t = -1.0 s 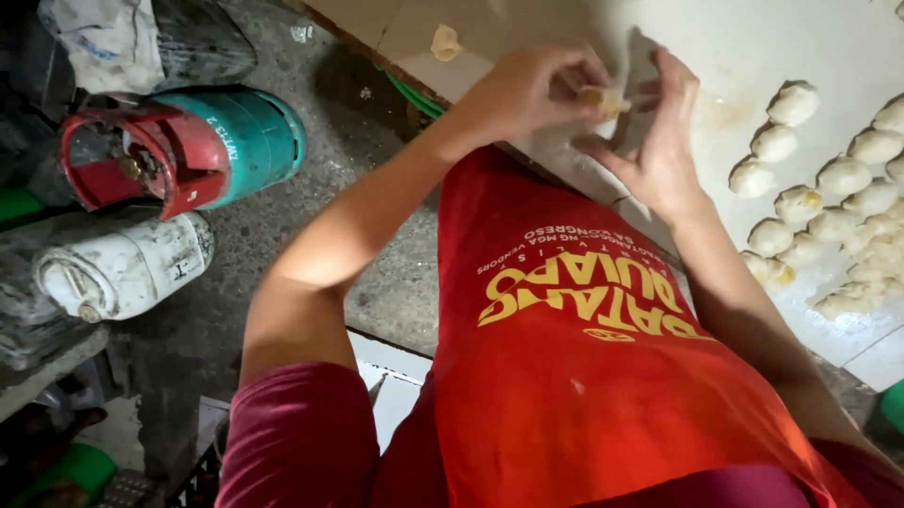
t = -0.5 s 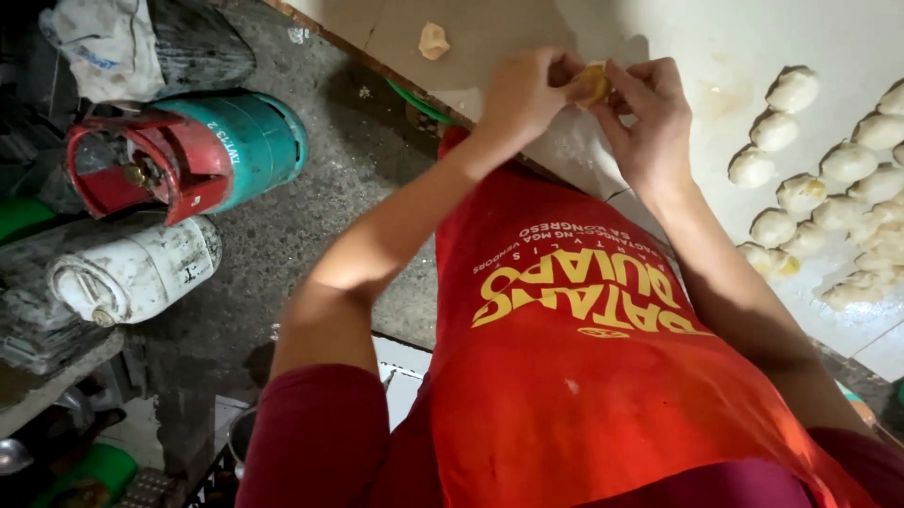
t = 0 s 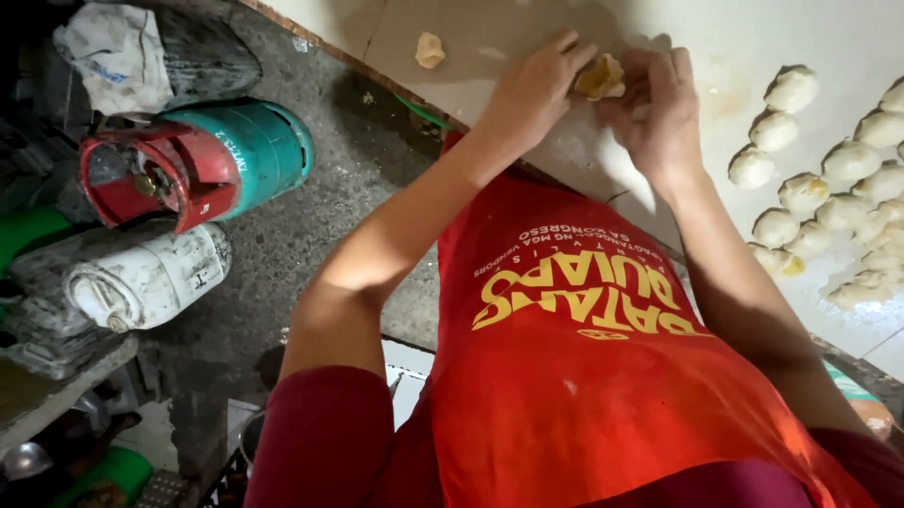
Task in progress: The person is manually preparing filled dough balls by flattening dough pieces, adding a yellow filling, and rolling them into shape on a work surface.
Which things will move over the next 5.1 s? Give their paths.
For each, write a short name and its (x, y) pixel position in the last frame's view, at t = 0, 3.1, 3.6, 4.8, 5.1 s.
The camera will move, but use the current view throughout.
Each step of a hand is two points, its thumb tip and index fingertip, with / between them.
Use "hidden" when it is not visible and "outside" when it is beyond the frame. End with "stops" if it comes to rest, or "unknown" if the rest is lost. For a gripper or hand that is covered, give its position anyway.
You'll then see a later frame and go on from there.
filled dough ball: (600, 78) outside stops
small ball of yellow filling: hidden outside outside (687, 5) (642, 79)
left hand: (567, 96)/(594, 44) (600, 158)/(587, 78) outside outside outside
right hand: (613, 99)/(626, 63) outside outside outside (627, 101)/(644, 65)

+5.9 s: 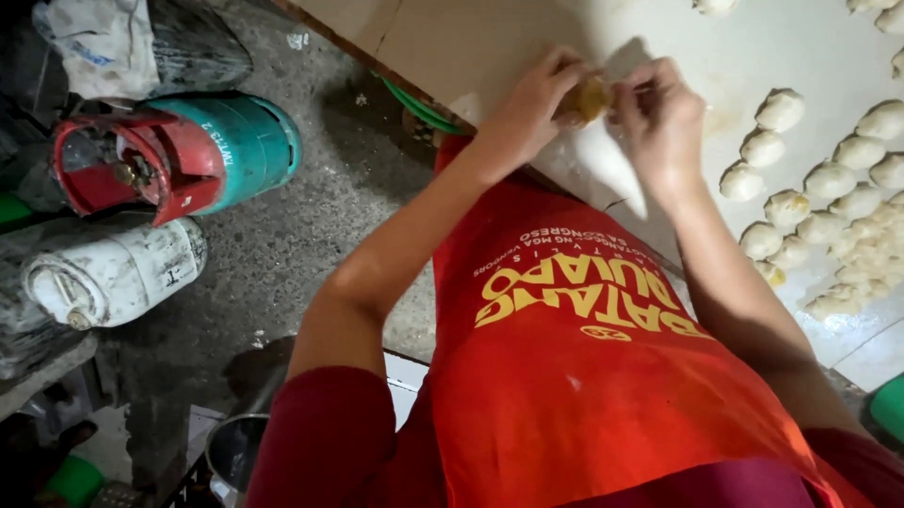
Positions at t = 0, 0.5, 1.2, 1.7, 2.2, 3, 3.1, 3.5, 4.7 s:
pale dough piece: (583, 104) (582, 119) (597, 107) (606, 99) (608, 96) (675, 59) (675, 59) (666, 82) outside
left hand: (579, 116)/(593, 80) (589, 116)/(592, 106) (592, 111)/(589, 104) (596, 118)/(608, 83) (582, 103)/(605, 78) (615, 79)/(639, 41) (644, 76)/(666, 46) (627, 100)/(642, 61) outside
right hand: (610, 94)/(603, 101) (594, 145)/(636, 75) (605, 118)/(605, 89) (617, 102)/(607, 102) (596, 113)/(624, 88) (655, 92)/(716, 36) (654, 88)/(705, 25) (650, 106)/(681, 56) outside

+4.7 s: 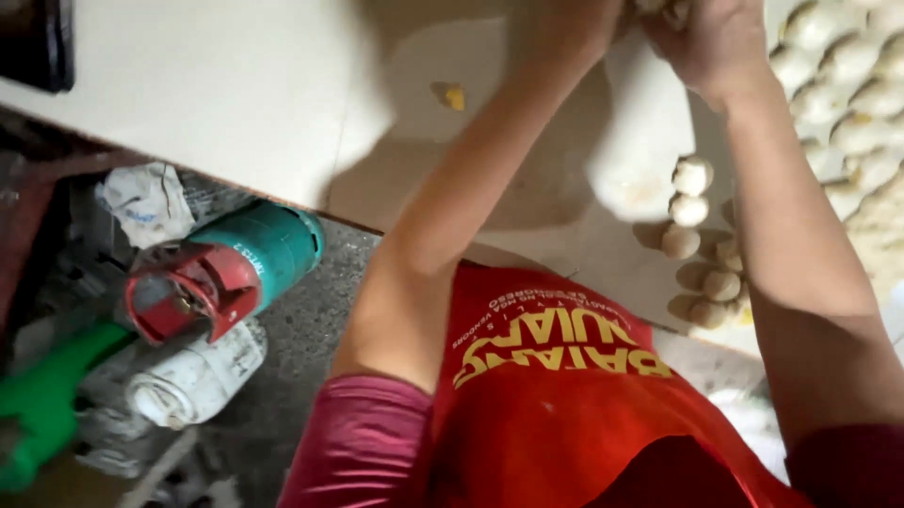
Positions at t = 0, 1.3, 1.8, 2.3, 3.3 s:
yellow filling crumb: (453, 96) (453, 96) (453, 96) (453, 96) (494, 27)
left hand: (586, 46)/(605, 20) outside outside outside (402, 4)/outside
right hand: (657, 18)/(686, 7) outside outside outside (495, 86)/(472, 48)

